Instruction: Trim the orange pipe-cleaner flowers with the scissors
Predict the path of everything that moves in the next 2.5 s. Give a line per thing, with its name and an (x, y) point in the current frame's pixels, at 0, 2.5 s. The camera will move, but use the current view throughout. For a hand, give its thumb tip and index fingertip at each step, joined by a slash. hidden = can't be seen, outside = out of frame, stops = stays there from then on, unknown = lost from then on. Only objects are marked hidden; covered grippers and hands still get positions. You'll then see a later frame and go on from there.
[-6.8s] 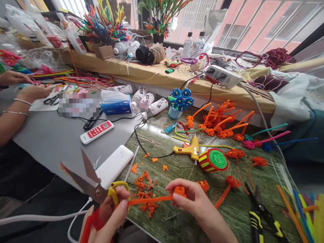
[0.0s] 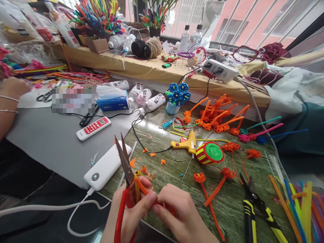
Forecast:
orange pipe-cleaner flower: (165, 206) (147, 214)
right hand: (151, 206)/(155, 218) (145, 226)/(144, 225)

